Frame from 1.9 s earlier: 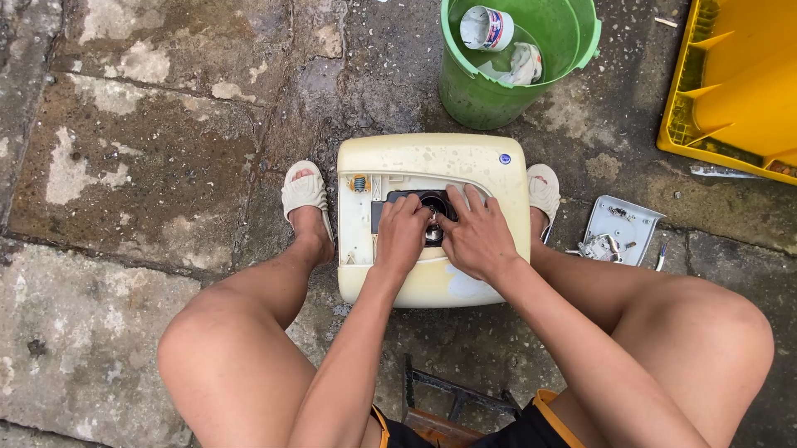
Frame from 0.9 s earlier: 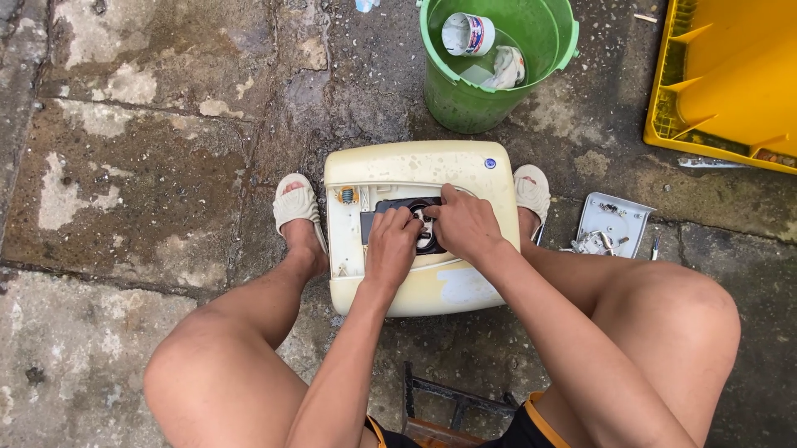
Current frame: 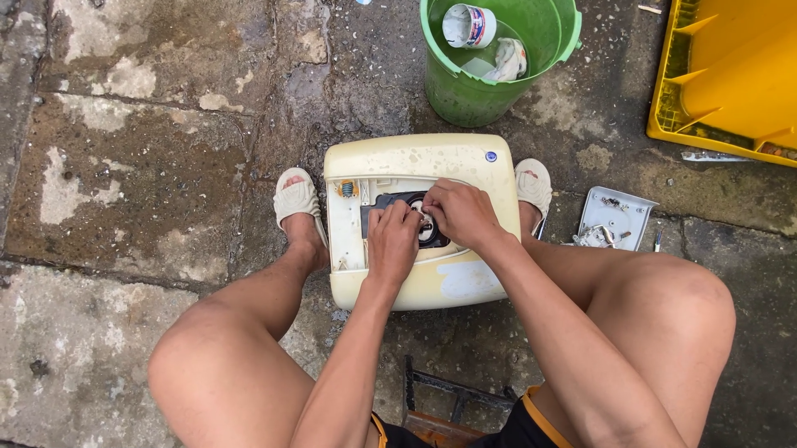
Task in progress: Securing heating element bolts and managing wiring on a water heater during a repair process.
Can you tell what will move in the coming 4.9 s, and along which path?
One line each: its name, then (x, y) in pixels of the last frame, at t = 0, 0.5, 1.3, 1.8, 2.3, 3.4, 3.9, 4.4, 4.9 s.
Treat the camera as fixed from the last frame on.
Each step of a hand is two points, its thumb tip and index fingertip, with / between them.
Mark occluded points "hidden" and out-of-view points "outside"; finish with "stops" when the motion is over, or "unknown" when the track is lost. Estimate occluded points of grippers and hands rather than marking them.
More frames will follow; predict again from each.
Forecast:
metal clamp bracket: (590, 236) (590, 236) hidden hidden (579, 281) (657, 190) (447, 236) (424, 229) (422, 231)
right hand: (430, 208)/(433, 208) (427, 207)/(430, 208) (618, 234)/(621, 228) (751, 323)/(754, 320) (601, 272)/(601, 267) (678, 185)/(688, 185) (470, 250)/(464, 235) (428, 208)/(426, 205) (422, 210)/(427, 212)

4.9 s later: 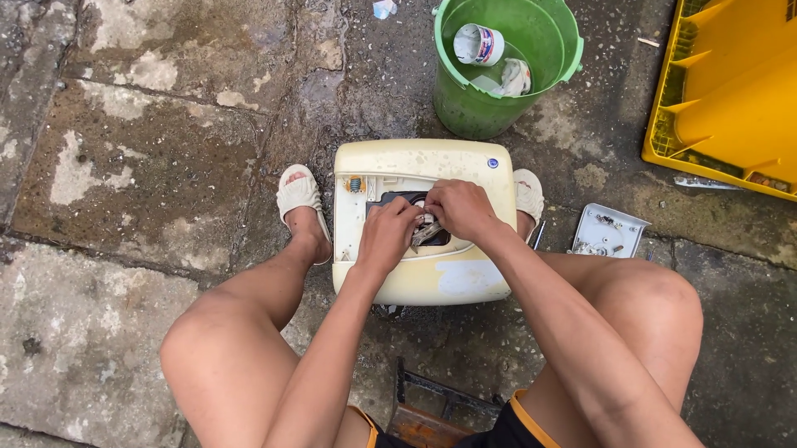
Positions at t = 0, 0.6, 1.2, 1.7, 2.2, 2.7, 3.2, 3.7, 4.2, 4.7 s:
left hand: (418, 219)/(422, 217) (410, 232)/(414, 217) (410, 226)/(414, 212) (413, 222)/(417, 210) (413, 223)/(413, 210) (413, 202)/(418, 208) stops

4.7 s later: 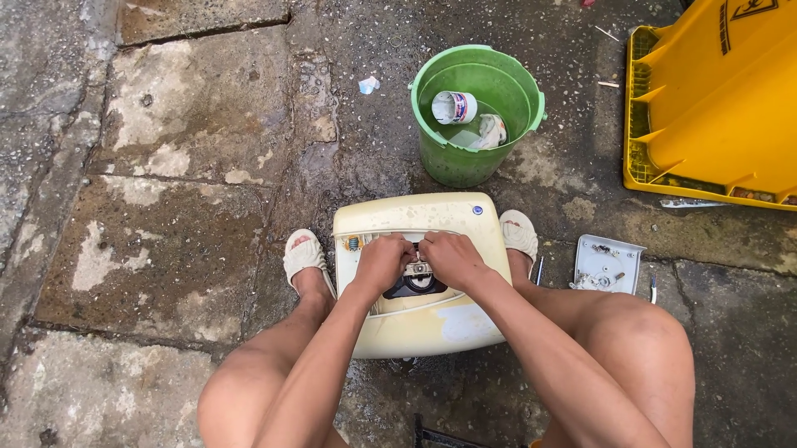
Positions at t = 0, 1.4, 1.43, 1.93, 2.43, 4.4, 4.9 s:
right hand: (427, 256)/(430, 256) (437, 270)/(434, 260) (437, 270)/(434, 260) (453, 266)/(445, 244) (710, 293)/(710, 288) (606, 261)/(603, 252) (599, 257)/(599, 254)

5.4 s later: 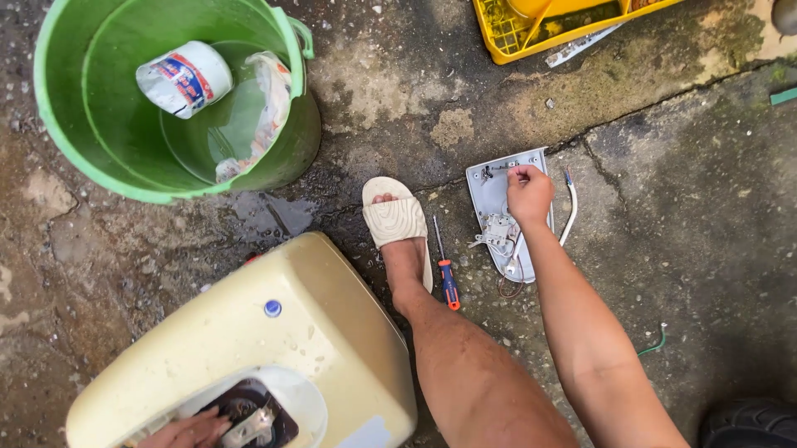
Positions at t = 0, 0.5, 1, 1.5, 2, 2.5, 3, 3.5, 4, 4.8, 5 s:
metal clamp bracket: (248, 429) (229, 432) (221, 436) (235, 412) (231, 417) (233, 419) (232, 419) (231, 417) (232, 421) (235, 416) (237, 415)
small metal nut: (511, 172) (533, 244) outside (223, 416) (217, 422) (204, 441) (209, 435) (206, 446) (206, 440) (215, 444) (216, 445)
left hand: (215, 420)/(224, 414) (199, 428)/(212, 425) (213, 400)/(213, 406) (209, 402)/(214, 408) (206, 406)/(212, 412) stops
right hand: (512, 173)/(509, 174) (539, 244)/(540, 247) outside (235, 422)/(237, 415) (231, 430)/(225, 422) (216, 446)/(209, 442) (221, 443)/(213, 445) outside (220, 447)/(217, 447) (222, 439)/(222, 443) (221, 438)/(223, 443)

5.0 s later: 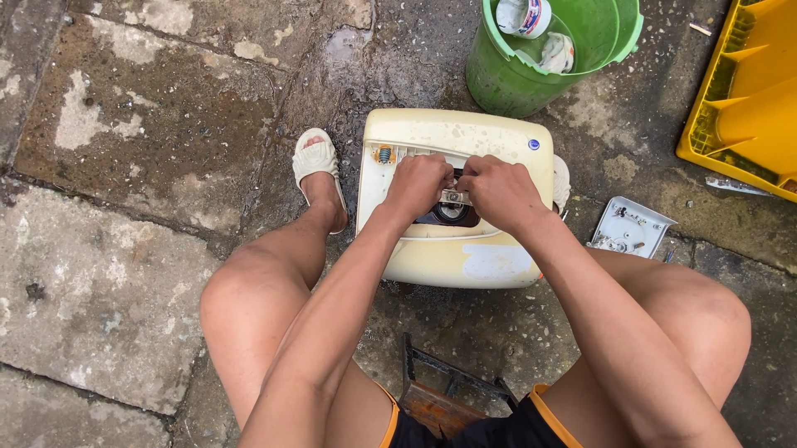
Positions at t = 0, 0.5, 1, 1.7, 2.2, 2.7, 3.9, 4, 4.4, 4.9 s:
left hand: (445, 179)/(444, 187) (444, 179)/(444, 185) (444, 178)/(444, 185) (443, 177)/(445, 190) (443, 178)/(444, 187) (441, 175)/(443, 186) (444, 180)/(446, 185) (444, 180)/(446, 184) (444, 198)/(435, 184) (449, 197)/(437, 186)
right hand: (477, 189)/(466, 195) (478, 192)/(464, 201) (475, 194)/(459, 204) (474, 191)/(460, 200) (468, 190)/(460, 199) (460, 193)/(462, 197) (482, 189)/(471, 181) (521, 173)/(510, 154) (751, 316)/(758, 309) (609, 288)/(613, 287)

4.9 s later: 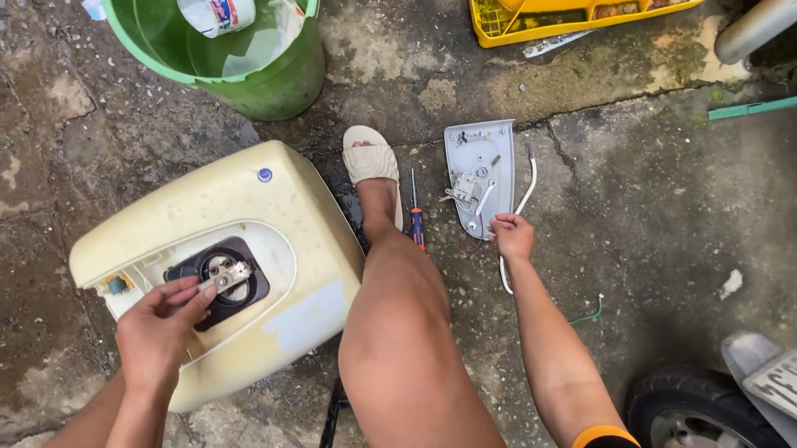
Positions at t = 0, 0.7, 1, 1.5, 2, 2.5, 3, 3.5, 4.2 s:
metal clamp bracket: (225, 279) (228, 278) (225, 281) (226, 281) (237, 272) (233, 275) (248, 264) stops
small silver wrench: (484, 198) (498, 204) (382, 134) (187, 287) (202, 274) (197, 285) (195, 297) (207, 283) (209, 287)
small metal nut: (224, 280) (224, 280) (224, 280) hidden hidden hidden (210, 294) (221, 283) (218, 285)
left hand: (211, 290)/(197, 282) (220, 292)/(197, 277) (187, 311)/(173, 284) (190, 305)/(193, 283) (203, 287)/(209, 291) (193, 296)/(202, 280) (213, 293)/(211, 279) stops
right hand: (492, 221)/(495, 217) (505, 193)/(508, 193) (384, 142)/(372, 131) (176, 301)/(174, 298) (192, 287)/(193, 287) (184, 287)/(216, 285) (190, 305)/(203, 301) (208, 284)/(211, 284) (196, 285)/(225, 284)

